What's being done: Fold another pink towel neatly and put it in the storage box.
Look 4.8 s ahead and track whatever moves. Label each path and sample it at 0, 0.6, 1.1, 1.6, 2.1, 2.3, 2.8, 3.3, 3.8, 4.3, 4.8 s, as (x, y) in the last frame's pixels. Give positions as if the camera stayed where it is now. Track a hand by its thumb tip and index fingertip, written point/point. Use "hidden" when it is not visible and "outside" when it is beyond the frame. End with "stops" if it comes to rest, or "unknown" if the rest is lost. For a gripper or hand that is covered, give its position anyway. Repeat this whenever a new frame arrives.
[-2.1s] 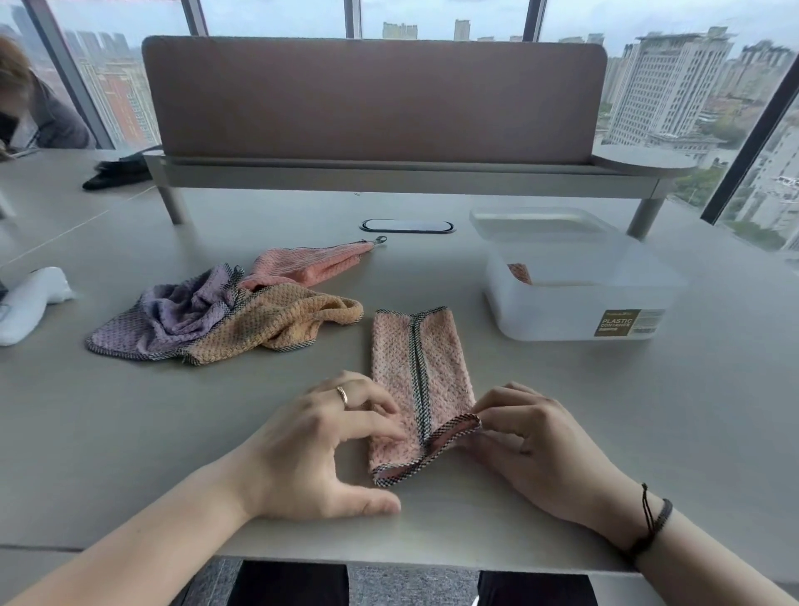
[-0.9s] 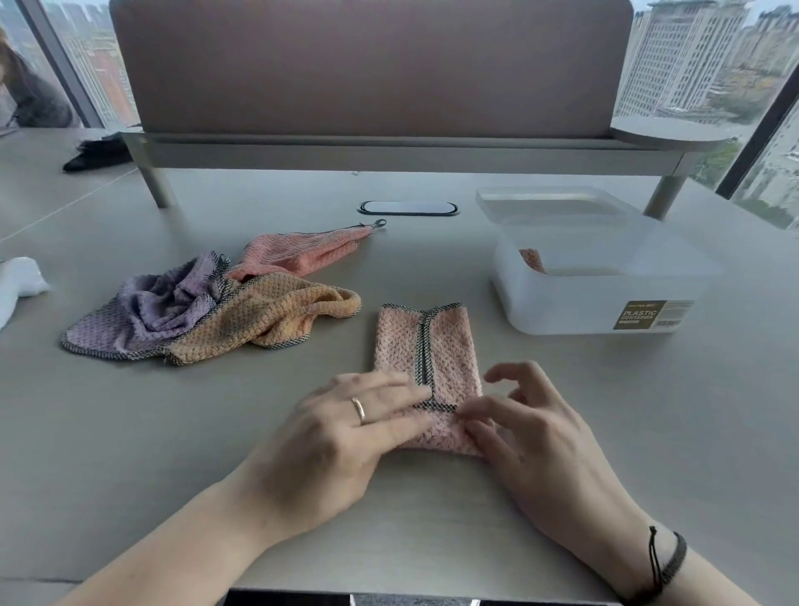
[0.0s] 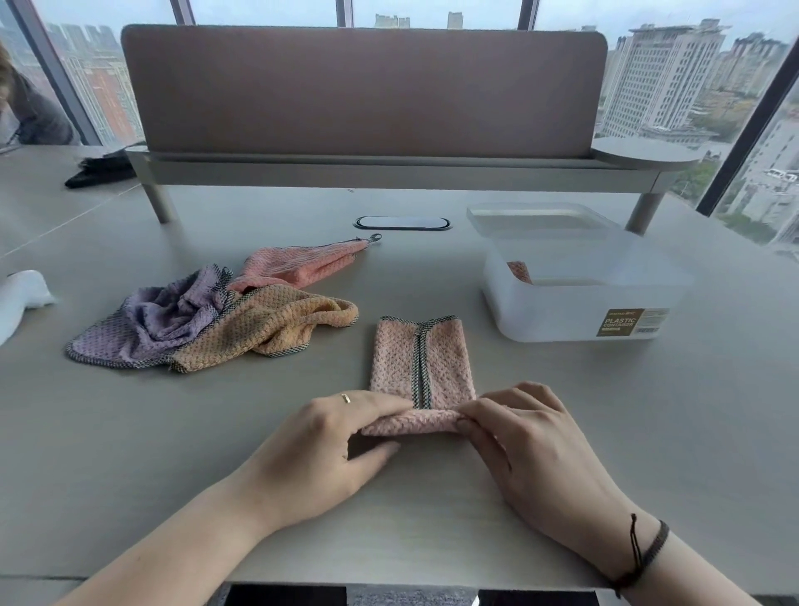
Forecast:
pale pink towel with striped trim: (421, 379) (420, 377) (420, 371) (418, 365) (422, 382) (426, 380) (423, 379) (425, 377) (437, 379) stops
left hand: (394, 448)/(414, 402) (394, 382)/(381, 380) (389, 373)/(381, 363) (420, 433)/(430, 379) (379, 414)/(403, 376) (390, 393)/(389, 369) (395, 361)/(380, 346) (389, 366)/(392, 356) (430, 388)/(426, 368) (445, 401)/(446, 357) (441, 368)/(428, 358)
right hand: (461, 419)/(459, 421) (449, 388)/(462, 379) (450, 380)/(470, 375) (435, 423)/(429, 393) (447, 423)/(446, 396) (459, 411)/(463, 391) (448, 371)/(472, 384) (439, 363)/(468, 370) (449, 390)/(470, 400) (443, 389)/(454, 380) (445, 402)/(458, 393)

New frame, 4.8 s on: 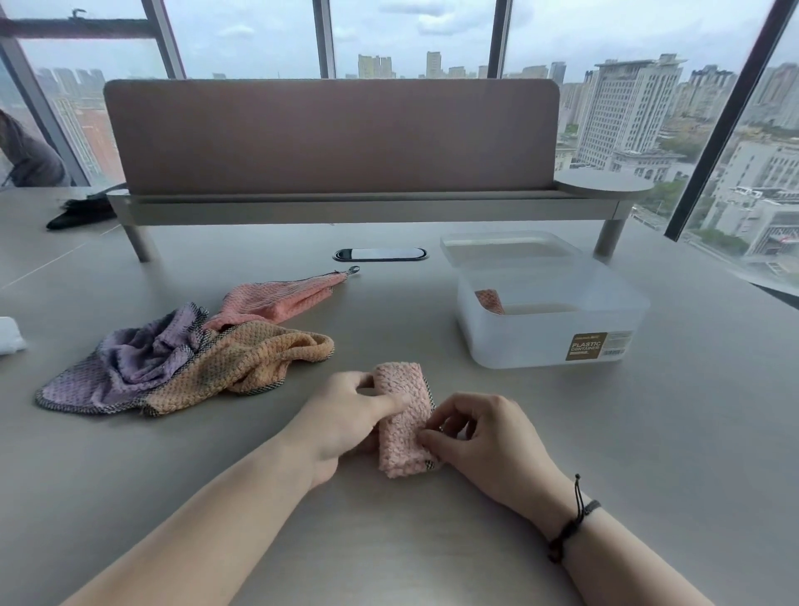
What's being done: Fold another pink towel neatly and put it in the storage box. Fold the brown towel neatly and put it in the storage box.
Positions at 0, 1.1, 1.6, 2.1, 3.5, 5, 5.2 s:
pale pink towel with striped trim: (403, 419) (513, 351) (525, 304) (520, 305) stops
light brown towel with striped trim: (236, 362) (236, 362) (236, 362) (236, 362) (357, 424) (371, 454) (363, 454)
left hand: (412, 401)/(401, 390) (502, 345)/(489, 341) (485, 330)/(479, 336) (477, 343)/(483, 341) (319, 395)/(308, 385) (276, 355)/(270, 355) (280, 369)/(276, 365)
right hand: (416, 435)/(430, 425) (519, 342)/(521, 307) (551, 300)/(526, 291) (531, 315)/(541, 307) (385, 454)/(397, 454) (433, 332)/(432, 332) (441, 362)/(423, 357)

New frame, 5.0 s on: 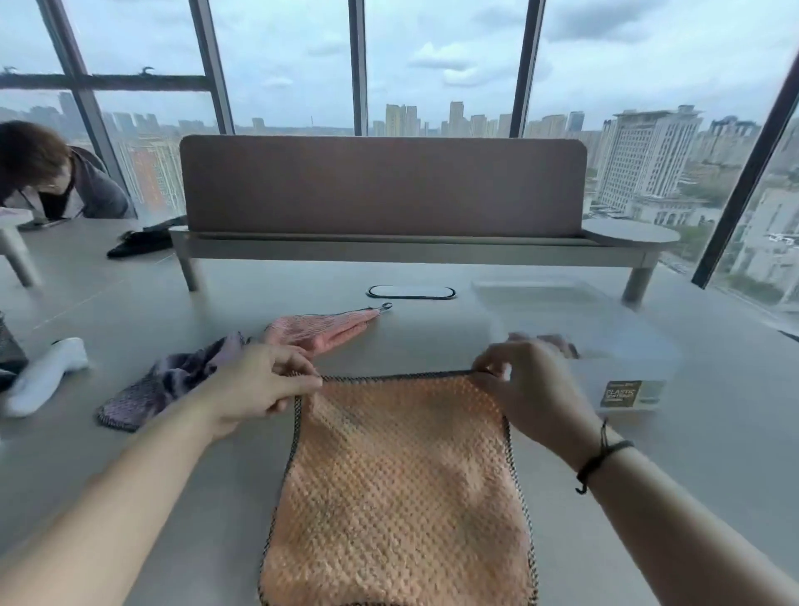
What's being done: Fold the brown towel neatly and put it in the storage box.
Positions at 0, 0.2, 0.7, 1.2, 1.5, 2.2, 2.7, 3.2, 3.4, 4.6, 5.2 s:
light brown towel with striped trim: (399, 492) (388, 486) (396, 446) (396, 451) (398, 452) (397, 454) (403, 449) (397, 447) (402, 449) (408, 436) (400, 445)
left hand: (322, 388)/(315, 388) (320, 401)/(317, 397) (322, 381)/(319, 379) (326, 417)/(322, 405) (330, 414)/(324, 404) (398, 451)/(395, 394) (406, 455)/(397, 392) (397, 482)/(385, 467) (405, 526)/(388, 488) (342, 443)/(348, 432) (397, 437)/(379, 396)
right hand: (470, 373)/(469, 373) (473, 402)/(456, 397) (459, 397)/(463, 399) (463, 418)/(467, 413) (467, 416)/(467, 414) (387, 455)/(398, 393) (418, 446)/(430, 387) (396, 533)/(406, 498) (403, 505)/(409, 497) (471, 448)/(477, 438) (403, 478)/(415, 472)

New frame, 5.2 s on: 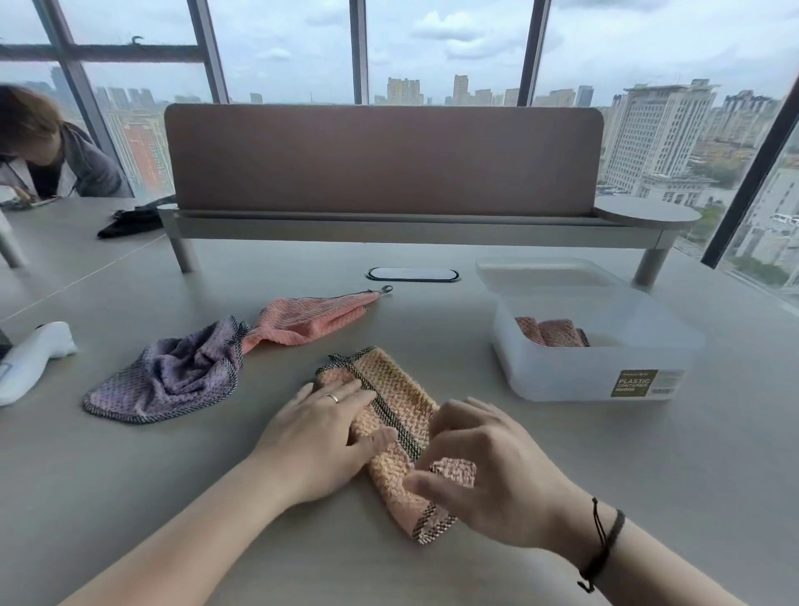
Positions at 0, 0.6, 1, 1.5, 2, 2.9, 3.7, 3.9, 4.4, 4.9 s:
light brown towel with striped trim: (399, 441) (405, 433) (409, 432) (413, 433) (414, 435) (421, 413) (422, 410) (422, 410) (422, 404) (421, 396)
left hand: (396, 428)/(378, 384) (415, 422)/(395, 363) (423, 443)/(408, 367) (409, 465)/(407, 393) (415, 499)/(404, 392) (411, 473)/(383, 471) (401, 429)/(402, 407) (404, 434)/(395, 416) (421, 484)/(433, 445) (401, 458)/(422, 418)
right hand: (403, 476)/(416, 467) (391, 500)/(416, 402) (403, 463)/(415, 383) (403, 472)/(419, 385) (461, 528)/(422, 475) (457, 448)/(473, 458) (449, 436)/(447, 406) (453, 441)/(447, 425) (437, 447)/(442, 436) (453, 431)/(449, 427)

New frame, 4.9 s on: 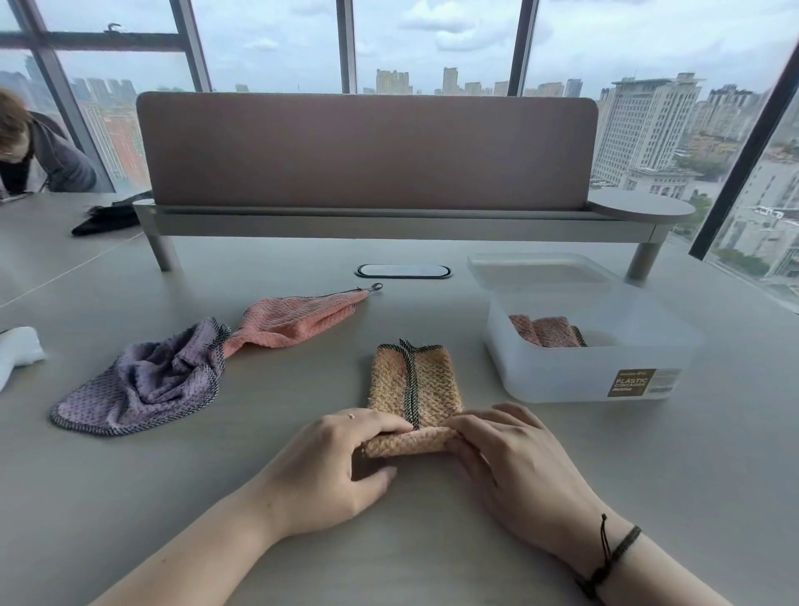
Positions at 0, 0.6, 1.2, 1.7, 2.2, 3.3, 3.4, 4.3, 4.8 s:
light brown towel with striped trim: (413, 402) (411, 413) (417, 417) (414, 413) (413, 427) (414, 435) (413, 437) (421, 435) (480, 436)
left hand: (393, 468)/(415, 426) (383, 427)/(378, 408) (395, 444)/(403, 431) (403, 460)/(413, 415) (384, 424)/(381, 406) (418, 442)/(406, 424) (420, 450)/(409, 419) (428, 434)/(405, 384) (484, 445)/(465, 375)
right hand: (447, 439)/(443, 434) (455, 434)/(462, 416) (445, 439)/(444, 432) (436, 453)/(430, 428) (446, 434)/(456, 413) (424, 467)/(457, 472) (431, 447)/(455, 459) (438, 450)/(451, 453) (481, 435)/(494, 403)

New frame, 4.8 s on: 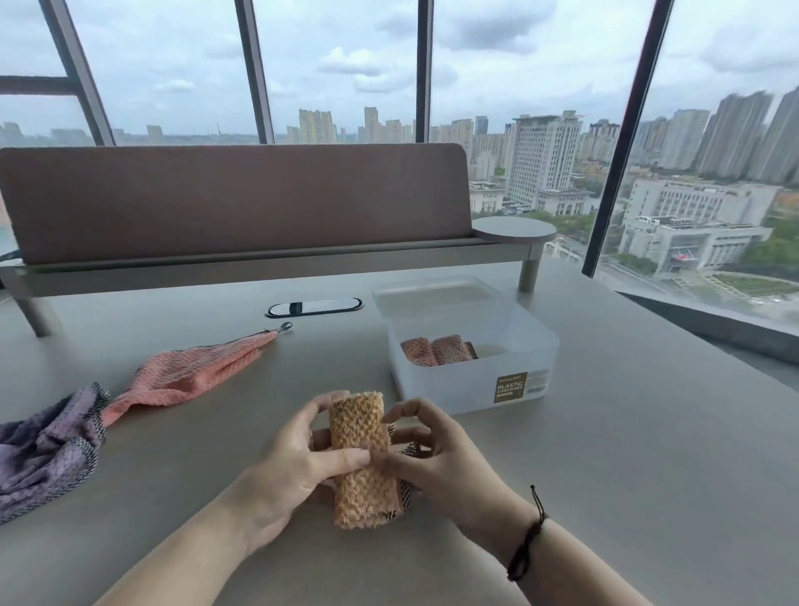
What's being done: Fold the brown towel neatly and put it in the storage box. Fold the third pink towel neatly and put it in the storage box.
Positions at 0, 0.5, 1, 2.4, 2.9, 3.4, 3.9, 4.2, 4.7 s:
light brown towel with striped trim: (365, 460) (419, 370) (421, 341) (410, 347) stops
coral pink towel with striped trim: (185, 374) (185, 374) (185, 374) (296, 456) (296, 485) (266, 485) (262, 424) (297, 398) (255, 529)
left hand: (374, 468)/(359, 403) (398, 379)/(395, 347) (361, 352)/(384, 343) (305, 425)/(302, 442) (305, 444)/(275, 443) (250, 442)/(192, 432) (171, 377)/(165, 341) outside/(30, 340) (202, 428)/(195, 430)
right hand: (371, 459)/(382, 426) (422, 379)/(408, 359) (440, 359)/(413, 344) (303, 446)/(311, 419) (330, 449)/(368, 442) (311, 465)/(328, 425) (346, 384)/(369, 372) (389, 335)/(405, 288) (334, 414)/(341, 416)

